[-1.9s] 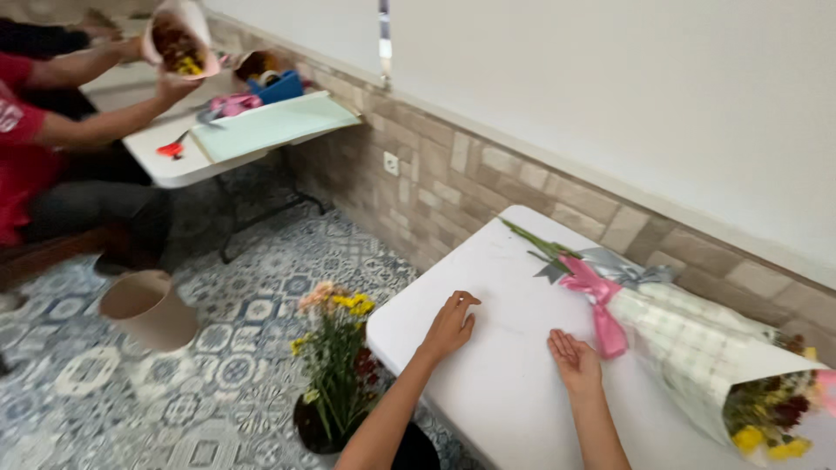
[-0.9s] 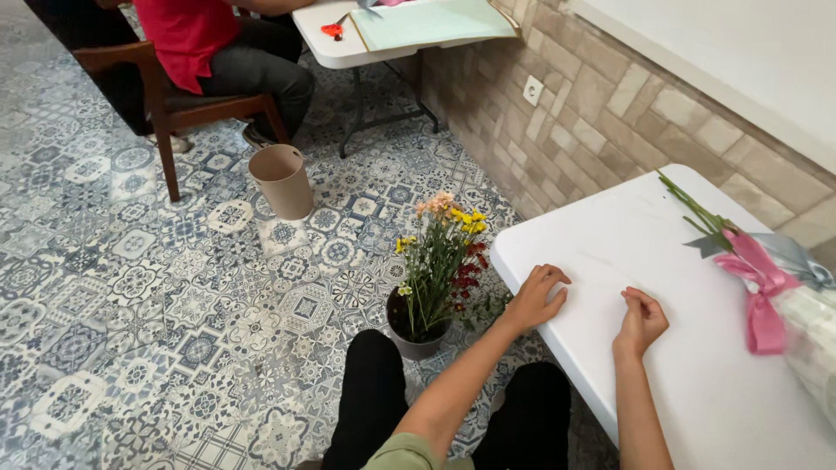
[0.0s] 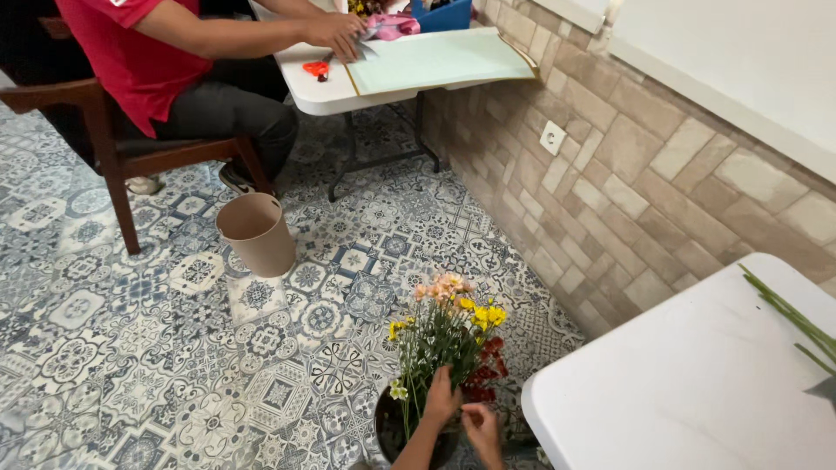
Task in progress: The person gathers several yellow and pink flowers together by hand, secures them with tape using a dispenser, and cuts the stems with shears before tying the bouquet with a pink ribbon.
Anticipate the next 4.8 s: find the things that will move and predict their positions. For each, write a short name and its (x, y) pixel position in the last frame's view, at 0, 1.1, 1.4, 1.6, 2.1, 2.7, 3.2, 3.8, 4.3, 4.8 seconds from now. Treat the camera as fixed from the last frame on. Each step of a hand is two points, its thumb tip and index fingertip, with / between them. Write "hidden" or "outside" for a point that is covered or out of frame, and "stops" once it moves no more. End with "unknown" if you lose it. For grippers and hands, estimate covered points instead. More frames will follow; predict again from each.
yellow flower stem: (468, 352) (471, 384) (460, 370) (465, 365) (450, 359) (451, 385) (493, 436) outside outside outside
left hand: (461, 382)/(454, 358) (457, 396)/(456, 393) (451, 383)/(450, 379) (458, 380)/(454, 380) (454, 406)/(431, 376) (452, 405)/(448, 389) (478, 424)/(472, 394) outside outside outside
right hand: (463, 408)/(459, 403) (457, 396)/(459, 399) (461, 390)/(462, 396) (477, 379)/(474, 385) (478, 363)/(470, 371) (465, 399)/(470, 387) (537, 435)/(531, 417) outside outside outside

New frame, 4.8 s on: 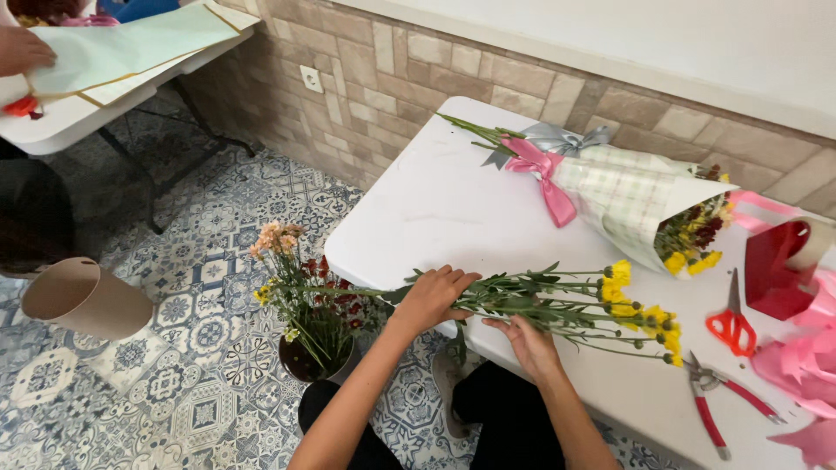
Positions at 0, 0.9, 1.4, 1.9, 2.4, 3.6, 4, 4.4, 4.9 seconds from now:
yellow flower stem: (509, 295) (564, 307) (558, 313) (573, 281) (562, 216) (540, 297) (531, 294) (453, 282) (453, 282)
left hand: (470, 316)/(476, 277) (514, 327)/(526, 282) (500, 370)/(504, 315) (556, 355)/(530, 298) (568, 259)/(532, 244) (557, 339)/(550, 347) (525, 335)/(527, 332) (426, 334)/(432, 335) (312, 313)/(311, 307)
right hand: (508, 309)/(510, 296) (555, 321)/(566, 299) (544, 331)/(538, 321) (560, 292)/(587, 282) (540, 209)/(547, 200) (524, 311)/(528, 274) (527, 304)/(531, 272) (486, 305)/(495, 287) (343, 322)/(342, 322)

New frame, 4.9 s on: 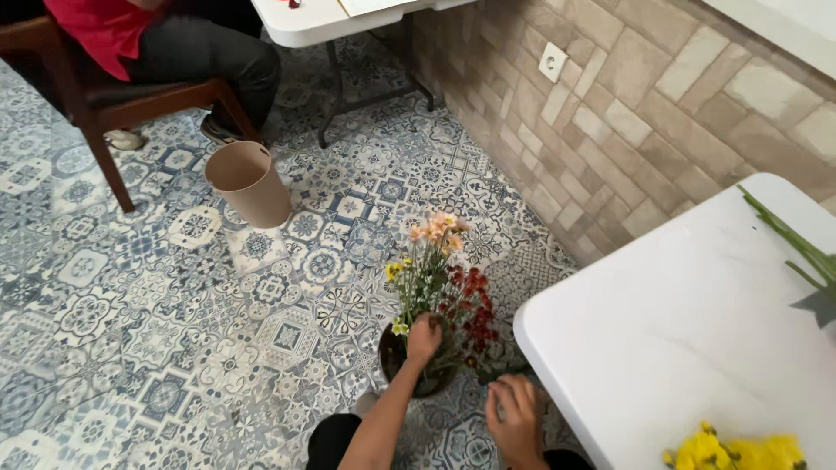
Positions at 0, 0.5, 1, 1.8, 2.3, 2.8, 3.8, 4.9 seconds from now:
peach-pink flower stem: (432, 272) (433, 274) (439, 292) (477, 350) (507, 363) (529, 386) (535, 382) outside
left hand: (439, 322)/(440, 313) (439, 297)/(424, 288) (436, 303)/(434, 297) (456, 344)/(455, 329) (466, 352)/(459, 364) (482, 347)/(482, 355) (486, 352)/(498, 350) outside
right hand: (492, 388)/(491, 386) (478, 382)/(479, 385) (472, 362)/(471, 368) (462, 346)/(480, 323) (481, 357)/(497, 332) (510, 357)/(515, 379) (515, 357)/(517, 370) outside

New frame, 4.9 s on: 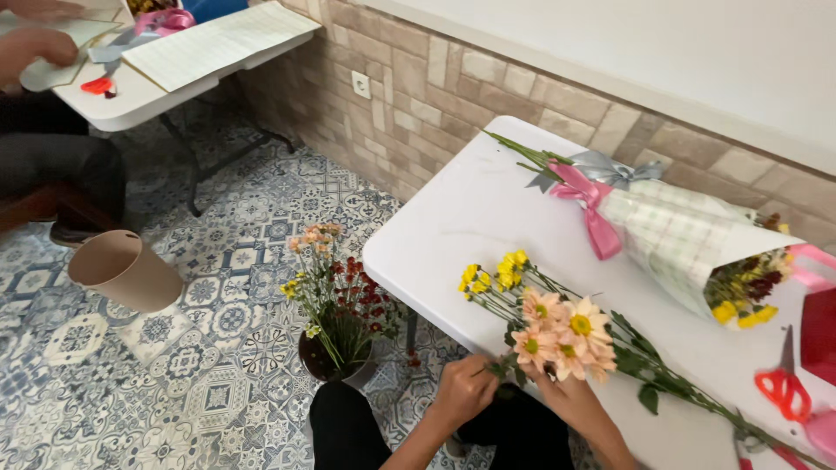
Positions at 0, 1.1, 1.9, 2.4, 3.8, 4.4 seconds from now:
yellow flower stem: (620, 346) (620, 346) (620, 346) (620, 346) (608, 291) (600, 288)
peach-pink flower stem: (549, 350) (611, 332) (582, 330) (576, 329) (588, 299) (569, 294)
left hand: (496, 370)/(490, 384) (657, 387)/(641, 419) (601, 353)/(602, 364) (580, 348)/(571, 335) (566, 283)/(579, 275) (637, 354)/(653, 322)
right hand: (526, 366)/(524, 340) (607, 338)/(628, 359) (564, 316)/(558, 301) (568, 322)/(551, 297) (698, 359)/(701, 337) (674, 369)/(701, 343)

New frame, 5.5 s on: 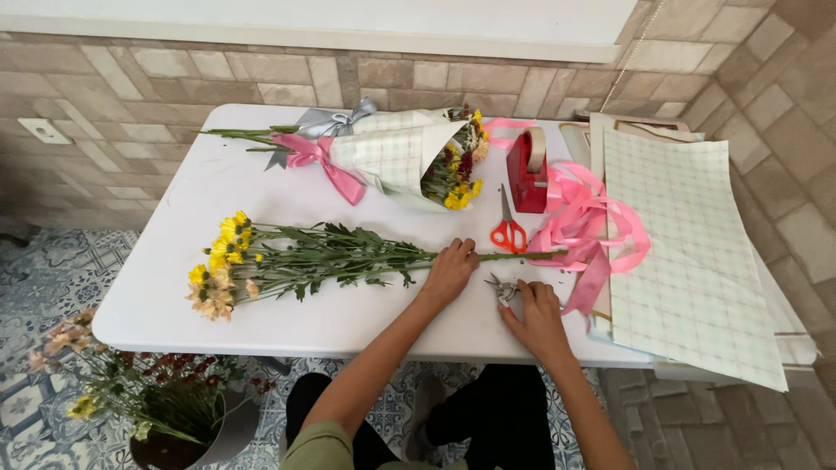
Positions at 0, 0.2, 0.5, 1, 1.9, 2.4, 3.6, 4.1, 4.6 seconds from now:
peach-pink flower stem: (333, 270) (330, 267) (330, 269) (327, 271) (316, 264) (313, 265) (337, 269) stops
red-handled pruning shears: (512, 296) (526, 287) (561, 288) (572, 282) (567, 302) stops
left hand: (476, 262)/(472, 259) (470, 261)/(464, 257) (452, 269)/(461, 258) (473, 262)/(470, 260) (465, 259)/(456, 262) (458, 265)/(451, 264) (483, 261)/(481, 252) stops
right hand: (500, 307)/(518, 282) (513, 297)/(531, 280) (570, 271)/(558, 273) (590, 269)/(572, 272) (558, 288)/(557, 285) (551, 293)/(550, 299) stops

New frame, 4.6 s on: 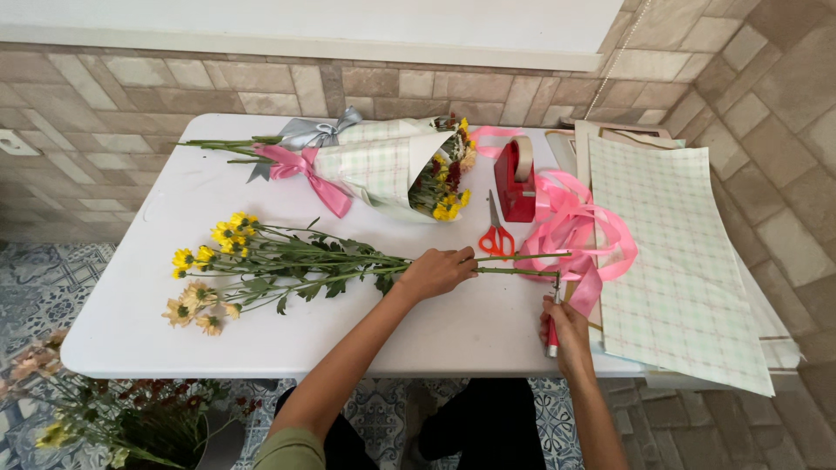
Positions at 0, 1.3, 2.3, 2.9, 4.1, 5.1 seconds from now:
red-handled pruning shears: (554, 315) (521, 300) (502, 316) (502, 316) (499, 310) (503, 274)
left hand: (476, 273)/(471, 267) (469, 284)/(467, 271) (425, 276)/(429, 270) (416, 275)/(408, 244) (445, 268)/(441, 259) (448, 251)/(439, 255)
right hand: (545, 300)/(542, 303) (512, 313)/(529, 278) (480, 290)/(480, 260) (478, 265)/(474, 260) (500, 343)/(514, 295) (505, 293)/(519, 266)

